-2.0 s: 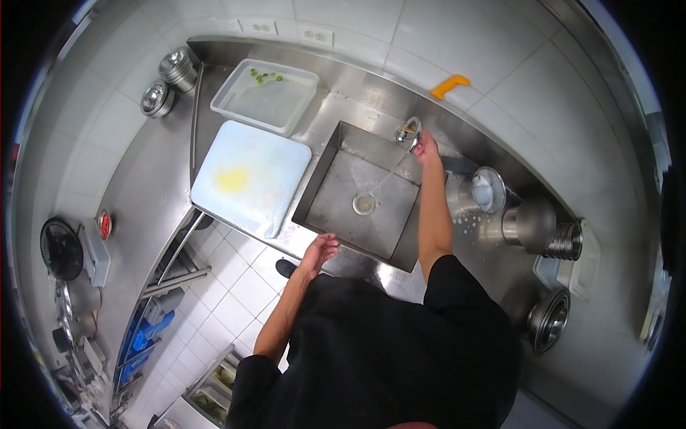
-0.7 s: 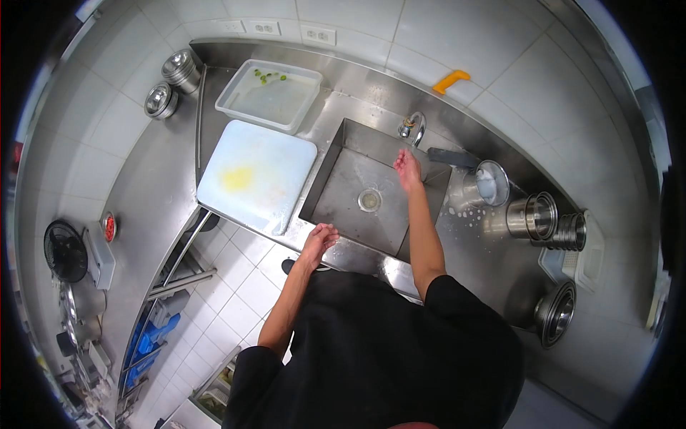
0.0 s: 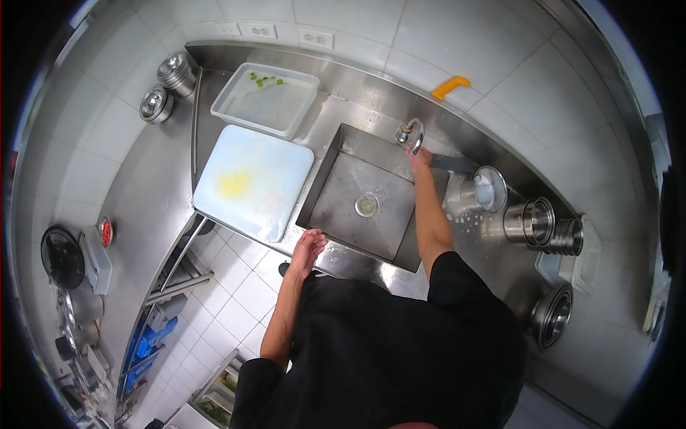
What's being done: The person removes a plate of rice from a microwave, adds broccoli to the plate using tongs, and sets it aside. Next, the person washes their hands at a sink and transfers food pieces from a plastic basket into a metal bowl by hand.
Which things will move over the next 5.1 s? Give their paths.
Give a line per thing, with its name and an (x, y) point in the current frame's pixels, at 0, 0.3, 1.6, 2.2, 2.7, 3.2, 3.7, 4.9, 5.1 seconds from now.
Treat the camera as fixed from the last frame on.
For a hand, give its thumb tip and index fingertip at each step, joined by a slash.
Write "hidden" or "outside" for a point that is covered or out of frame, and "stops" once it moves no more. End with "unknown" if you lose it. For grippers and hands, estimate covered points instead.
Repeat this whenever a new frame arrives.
left hand: (314, 232)/(319, 232) (315, 231)/(320, 230) (307, 230)/(314, 229) (299, 237)/(306, 237) (307, 234)/(313, 234) (303, 240)/(308, 238) (313, 230)/(322, 236) (241, 328)/(240, 325) (293, 383)/(297, 383)
right hand: (413, 144)/(412, 144) (415, 143)/(413, 142) (424, 140)/(427, 147) (418, 150)/(416, 151) (428, 146)/(426, 144) (424, 139)/(423, 140) (414, 147)/(407, 149) (306, 212)/(301, 213) (229, 256)/(230, 259)

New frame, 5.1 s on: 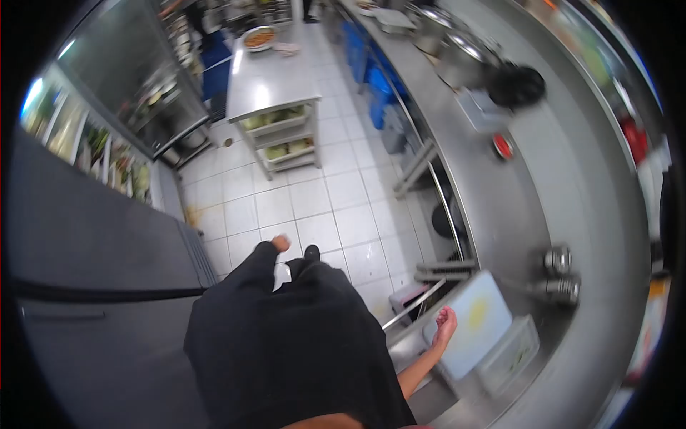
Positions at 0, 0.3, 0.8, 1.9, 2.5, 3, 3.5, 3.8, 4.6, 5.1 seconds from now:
glass refrigerator door: (134, 80) (134, 80) (134, 80) (123, 48) (129, 79) (97, 125) (96, 150) stops
left hand: (288, 243)/(285, 243) (196, 316)/(187, 320) (229, 304)/(227, 307) (182, 39)/(181, 38) (179, 81)/(175, 83) (152, 135)/(144, 141) (102, 176)/(95, 180) (93, 174)/(87, 172) (278, 130)/(283, 131) (318, 154)/(324, 158)
right hand: (449, 309)/(445, 306) (387, 216)/(382, 216) (356, 206)/(354, 209) (316, 131)/(316, 135) (318, 123)/(317, 127) (308, 143)/(308, 147) (304, 110)/(304, 115) (300, 123)/(299, 127) (321, 218)/(320, 217) (291, 250)/(290, 248)

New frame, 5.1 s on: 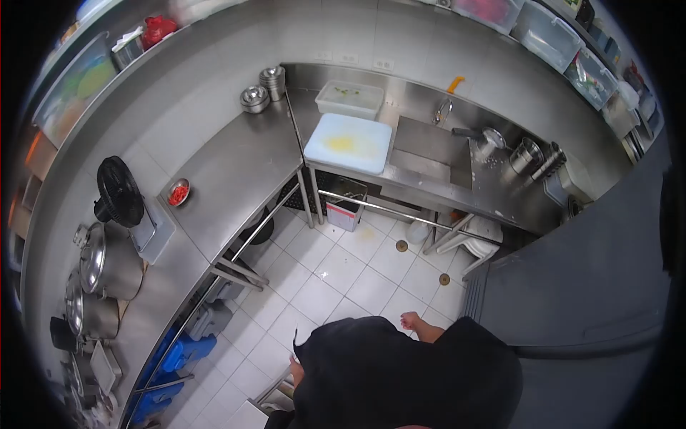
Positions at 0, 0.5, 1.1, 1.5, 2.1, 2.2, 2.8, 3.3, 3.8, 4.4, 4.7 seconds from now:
left hand: (310, 359)/(306, 352) (251, 376)/(240, 367) (178, 414)/(175, 415) outside outside outside outside unknown
right hand: (399, 315)/(397, 318) (337, 300)/(339, 302) (181, 341)/(184, 341) (147, 377)/(150, 381) outside outside outside unknown

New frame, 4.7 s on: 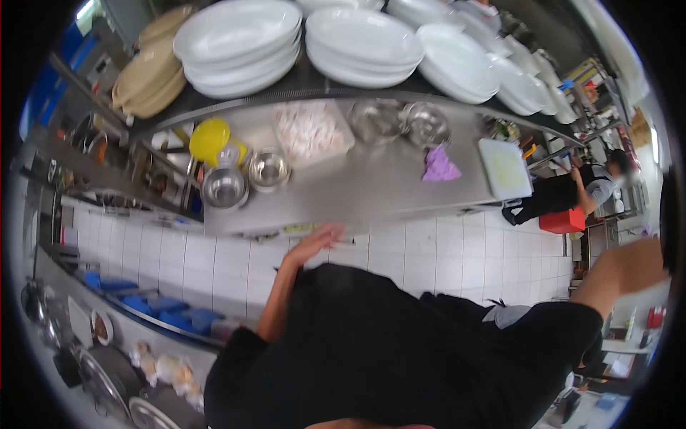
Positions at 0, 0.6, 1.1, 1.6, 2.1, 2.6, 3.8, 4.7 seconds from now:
white plastic basket: (589, 84) (443, 262) (387, 205) (379, 187) stops
steel bowl: (225, 188) (225, 188) (225, 188) (225, 188) (215, 182) (275, 167) (325, 179) (324, 174)
pale battered food pieces: hidden (442, 267) (385, 206) (373, 187) (373, 187) (374, 187) (327, 173) (326, 167)
left hand: (334, 237)/(343, 228) (390, 216)/(402, 213) (344, 203)/(347, 186) (217, 211)/(220, 218) (203, 195)/(200, 195) (263, 183)/(269, 181) (311, 181)/(312, 176) (310, 181)/(309, 170)

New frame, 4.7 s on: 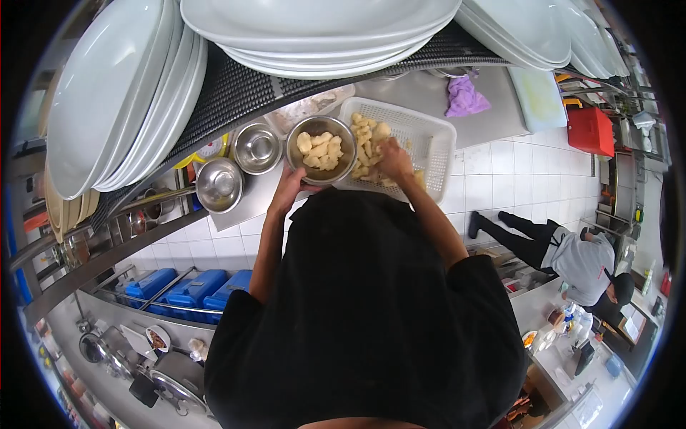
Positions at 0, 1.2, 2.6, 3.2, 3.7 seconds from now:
steel bowl: (320, 150) (305, 157) (322, 150) (288, 182) (294, 181)
pale battered food pieces: (320, 150) (304, 158) (321, 151) (287, 182) (292, 182)
left hand: (304, 169)/(301, 150) (294, 182)/(286, 160) (313, 174)/(305, 152) (286, 209)/(274, 189) (290, 204)/(281, 187)
right hand: (378, 165)/(382, 145) (350, 168)/(348, 133) (380, 142)/(386, 123) (358, 175)/(344, 156) (375, 172)/(356, 161)

